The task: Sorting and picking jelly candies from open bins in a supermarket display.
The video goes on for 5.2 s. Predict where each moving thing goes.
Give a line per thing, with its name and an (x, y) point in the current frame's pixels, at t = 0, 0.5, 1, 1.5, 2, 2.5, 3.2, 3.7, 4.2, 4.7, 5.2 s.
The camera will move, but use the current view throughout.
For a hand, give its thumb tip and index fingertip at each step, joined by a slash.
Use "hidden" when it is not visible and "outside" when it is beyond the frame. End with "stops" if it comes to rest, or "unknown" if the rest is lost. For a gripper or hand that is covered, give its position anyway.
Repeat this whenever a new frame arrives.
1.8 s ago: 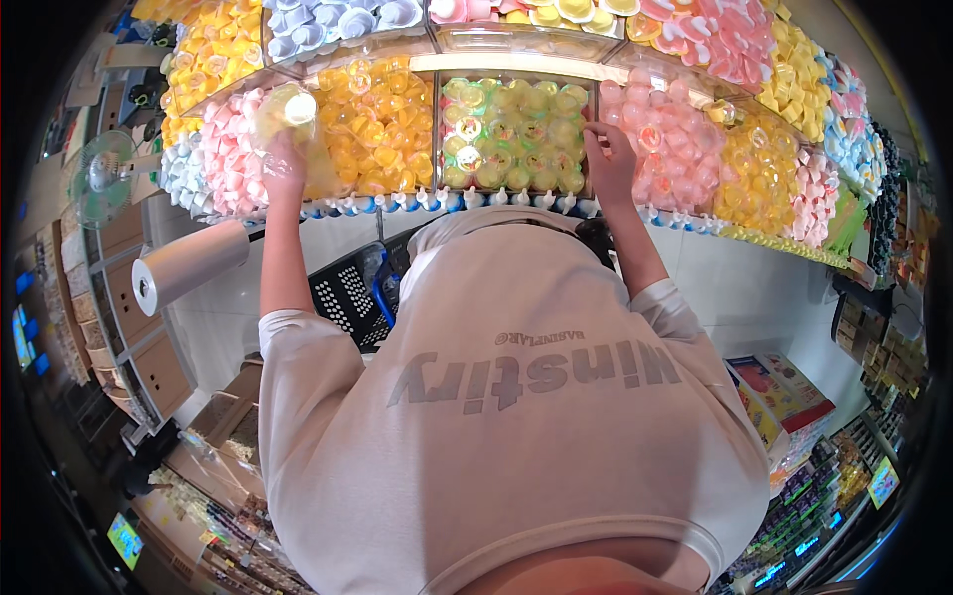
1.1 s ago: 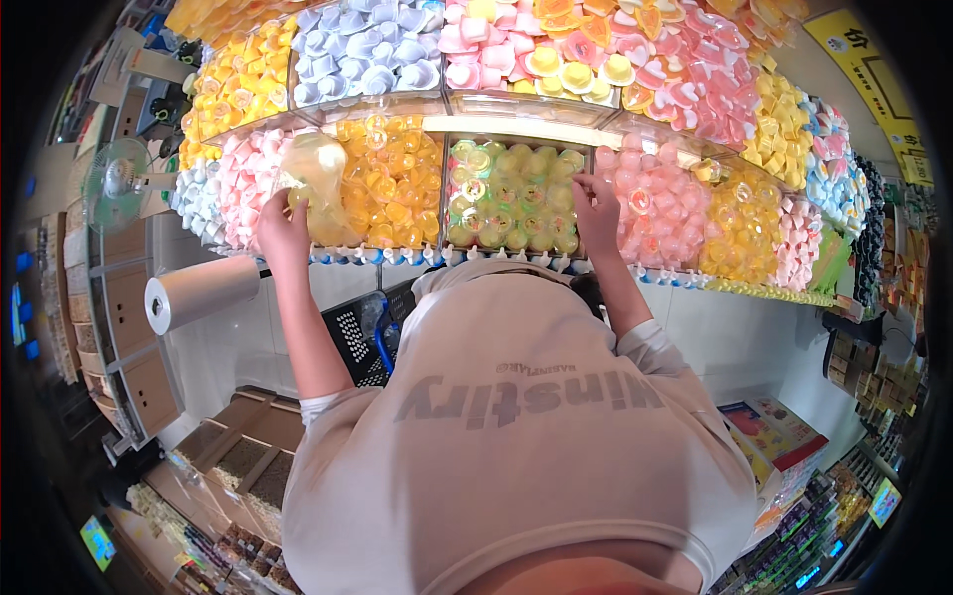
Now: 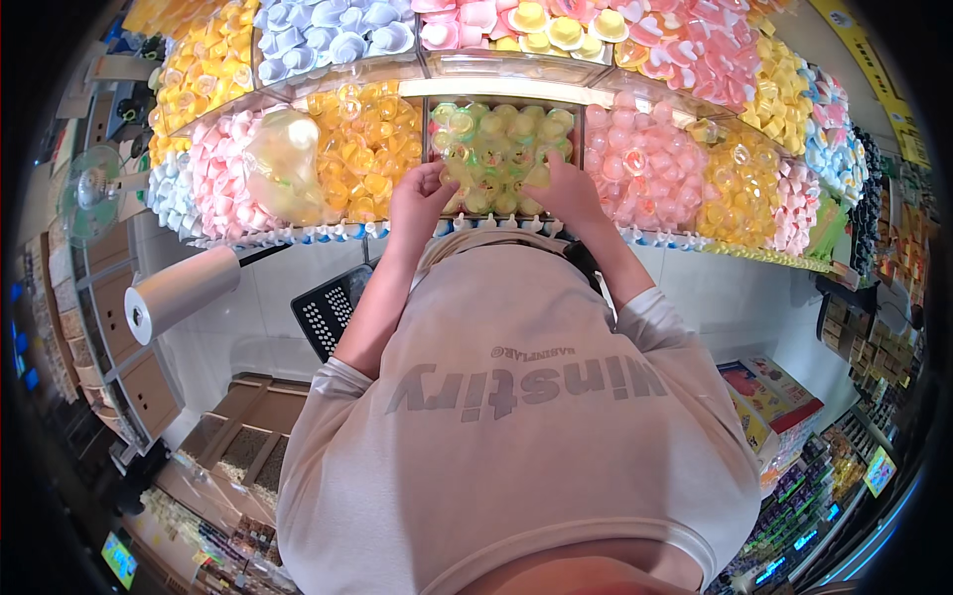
green jelly cup: (451, 177) (475, 173) (487, 145) hidden hidden hidden hidden hidden hidden hidden hidden
green jelly cup: (536, 177) (524, 155) (542, 159) (521, 161) hidden hidden hidden hidden hidden hidden hidden
green jelly cup: hidden hidden hidden hidden hidden hidden hidden hidden (447, 170) (462, 150) (461, 154)
left hand: (456, 181)/(451, 167) (479, 182)/(468, 158) (492, 166)/(493, 149) (449, 162)/(446, 142) (317, 166)/(315, 165) (310, 173)/(306, 166) (313, 175)/(306, 162) (311, 186)/(301, 168) (456, 178)/(448, 155) (466, 162)/(460, 139) (424, 162)/(419, 149)
right hand: (529, 188)/(548, 168) (531, 160)/(528, 160) (542, 165)/(548, 163) (521, 165)/(526, 158) (564, 159)/(571, 151) (565, 171)/(571, 164) (551, 173)/(557, 165) (550, 174)/(557, 165) (553, 164)/(556, 157) (552, 174)/(555, 166) (552, 172)/(556, 164)

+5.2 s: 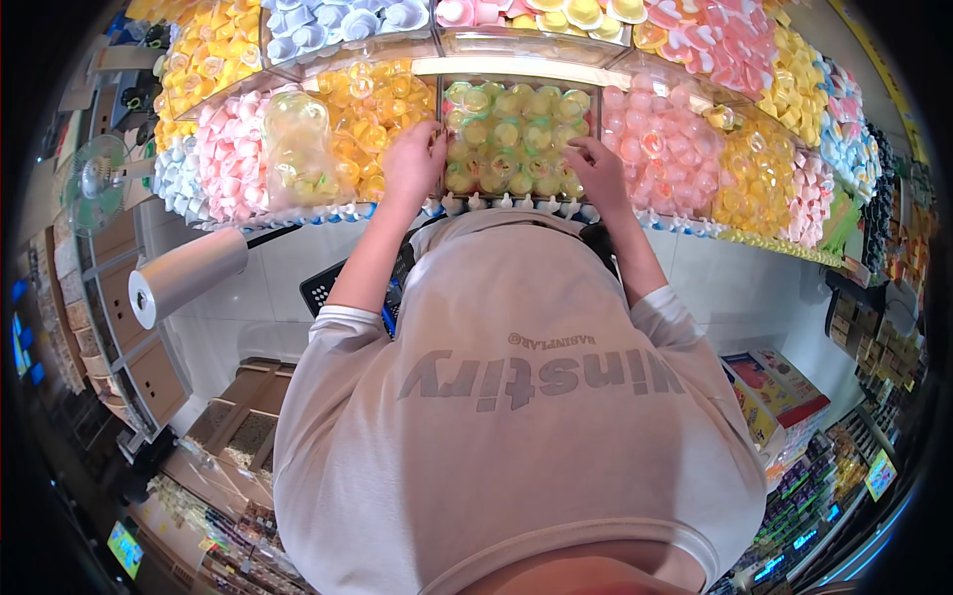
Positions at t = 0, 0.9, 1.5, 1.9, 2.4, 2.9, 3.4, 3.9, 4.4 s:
green jelly cup: hidden hidden hidden hidden (286, 177) (457, 192) (460, 168) (483, 161) hidden
green jelly cup: hidden hidden hidden hidden hidden (464, 204) (524, 165) (506, 162) (497, 166)
left hand: (437, 141)/(432, 128) (315, 160)/(308, 151) (312, 158)/(303, 148) (298, 153)/(294, 151) (294, 166)/(293, 168) (441, 160)/(465, 160) (463, 176)/(452, 155) (476, 170)/(480, 157) (440, 169)/(439, 154)
right hand: (568, 153)/(572, 145) (562, 151)/(564, 144) (562, 152)/(565, 146) (561, 153)/(564, 146) (561, 155)/(563, 147) (472, 219)/(459, 169) (513, 179)/(533, 149) (512, 175)/(511, 156) (512, 172)/(517, 147)

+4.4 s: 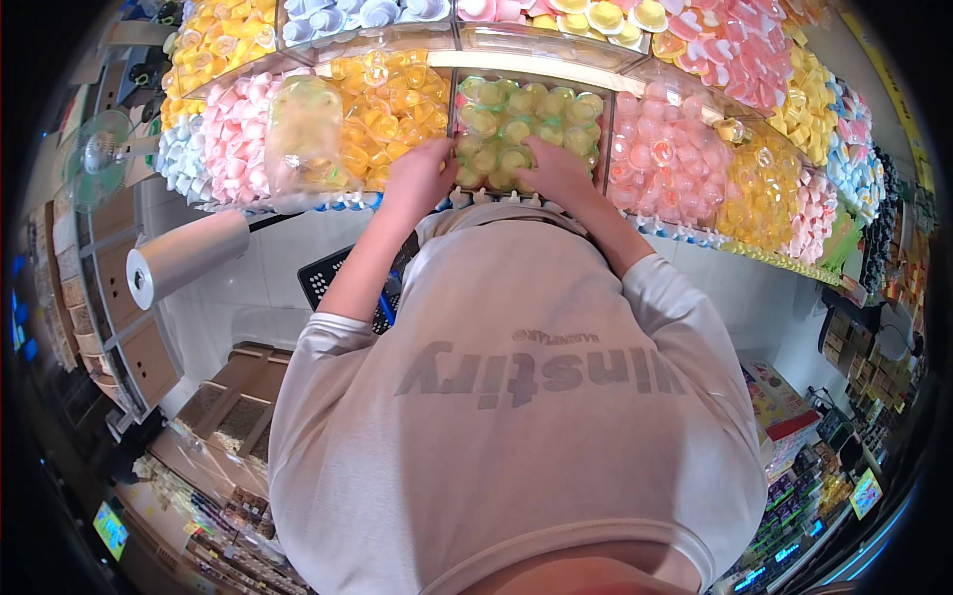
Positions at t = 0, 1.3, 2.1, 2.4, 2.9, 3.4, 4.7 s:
green jelly cup: hidden hidden (289, 126) (296, 122) (281, 141) hidden (511, 205)
left hand: (451, 162)/(450, 147) (308, 100)/(283, 92) (306, 126)/(280, 116) (311, 125)/(289, 115) (295, 133)/(280, 127) (304, 134)/(292, 131) (546, 177)/(539, 160)
right hand: (522, 171)/(528, 145) (565, 162)/(570, 150) (565, 161)/(569, 152) (565, 162)/(569, 154) (568, 161)/(572, 152) (564, 160)/(568, 150) (586, 176)/(598, 155)

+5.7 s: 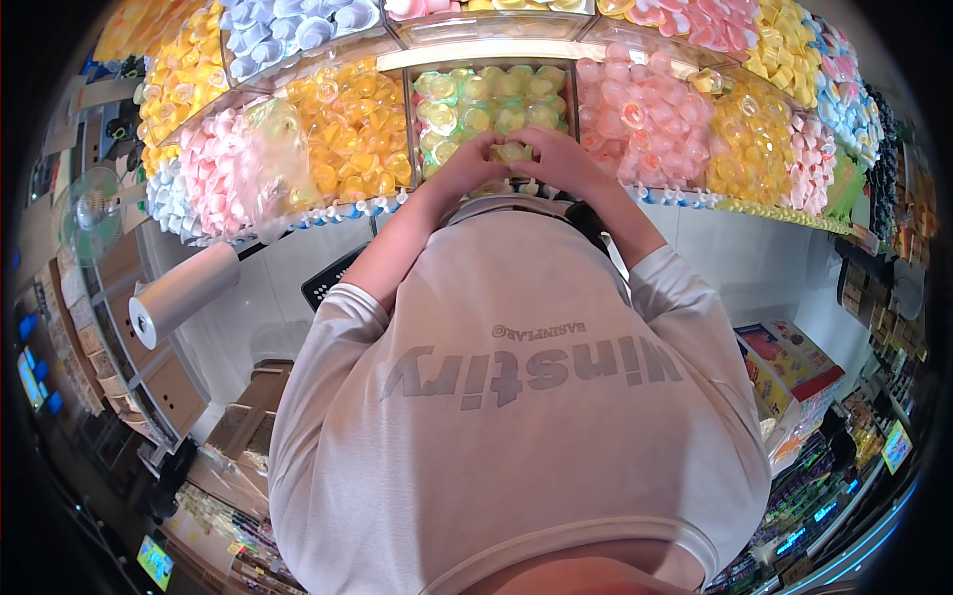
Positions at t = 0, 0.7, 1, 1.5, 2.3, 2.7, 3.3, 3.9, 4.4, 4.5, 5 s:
green jelly cup: hidden (470, 155) (480, 152) (473, 110) hidden hidden hidden hidden hidden hidden hidden
green jelly cup: hidden hidden hidden hidden hidden (302, 189) (473, 158) (505, 104) (501, 103) (501, 104) hidden
left hand: (509, 172)/(510, 148) (455, 133)/(475, 132) (472, 138)/(488, 130) (378, 135)/(380, 123) (313, 190)/(304, 180) (315, 192)/(298, 179) (458, 158)/(471, 137) (452, 165)/(444, 143) (453, 170)/(452, 153) (452, 171)/(450, 153) (295, 185)/(295, 176)
right hand: (514, 168)/(509, 143) (504, 152)/(503, 127) (479, 174)/(470, 134) (469, 124)/(470, 90) (531, 117)/(544, 91) (541, 127)/(550, 108) (469, 179)/(464, 138) (494, 118)/(507, 93) (498, 113)/(502, 95) (500, 113)/(501, 96) (537, 106)/(543, 89)

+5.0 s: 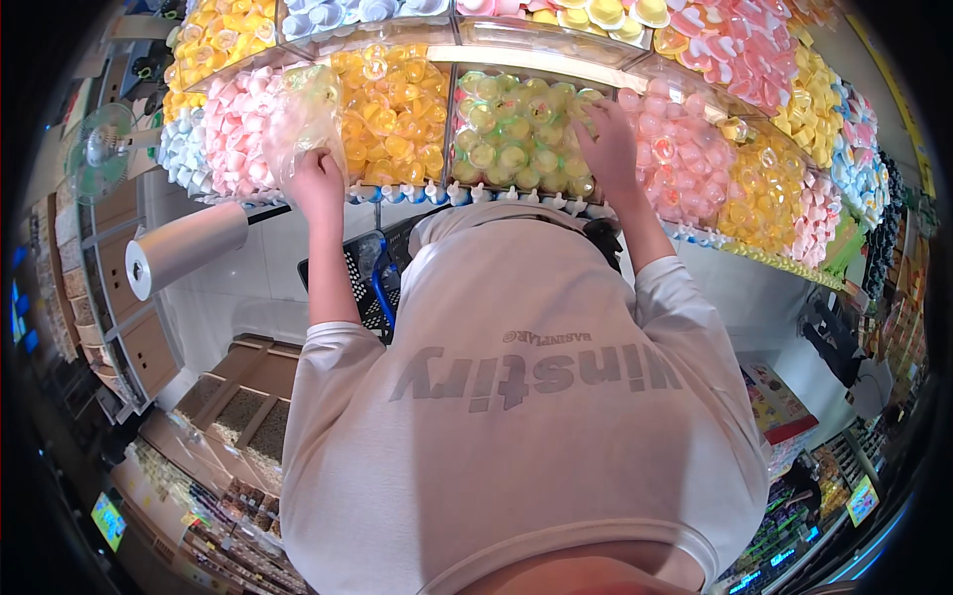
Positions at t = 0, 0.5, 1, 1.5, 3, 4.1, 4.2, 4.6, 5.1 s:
green jelly cup: hidden (321, 91) (312, 93) (459, 181) hidden hidden hidden hidden hidden
green jelly cup: hidden hidden hidden hidden hidden (439, 184) (473, 173) (490, 138) hidden
left hand: (321, 158)/(321, 149) (305, 99)/(295, 88) (314, 101)/(297, 96) (466, 182)/(461, 169) (314, 156)/(309, 148) (455, 194)/(441, 167) (481, 188)/(473, 156) (492, 157)/(498, 126) (462, 149)/(457, 137)
right hand: (576, 124)/(585, 109) (609, 145)/(615, 135) (603, 150)/(608, 141) (536, 181)/(536, 152) (596, 133)/(604, 121) (545, 161)/(546, 152) (540, 162)/(540, 151) (573, 167)/(573, 158) (576, 167)/(575, 158)

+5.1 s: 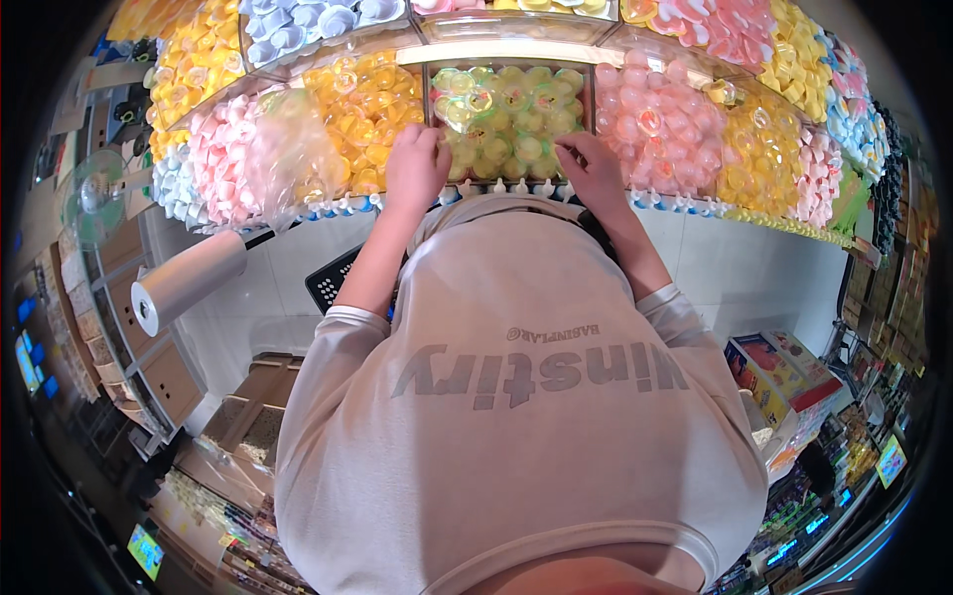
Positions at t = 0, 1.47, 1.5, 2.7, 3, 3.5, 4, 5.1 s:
green jelly cup: hidden hidden hidden (309, 189) (388, 224) (495, 201) (503, 149) (502, 133)
green jelly cup: hidden hidden hidden (316, 177) (401, 201) (515, 187) (562, 149) (555, 140)
left hand: (444, 147)/(438, 136) (299, 111)/(277, 103) (298, 107)/(275, 98) (299, 175)/(306, 165) (391, 209)/(411, 178) (508, 202)/(514, 155) (512, 158)/(513, 135) (512, 157)/(515, 145)
right hand: (561, 152)/(559, 143) (562, 147)/(561, 140) (562, 147)/(561, 140) (555, 151)/(554, 141) (496, 187)/(484, 160) (523, 209)/(504, 173) (553, 156)/(557, 140) (557, 148)/(561, 141)

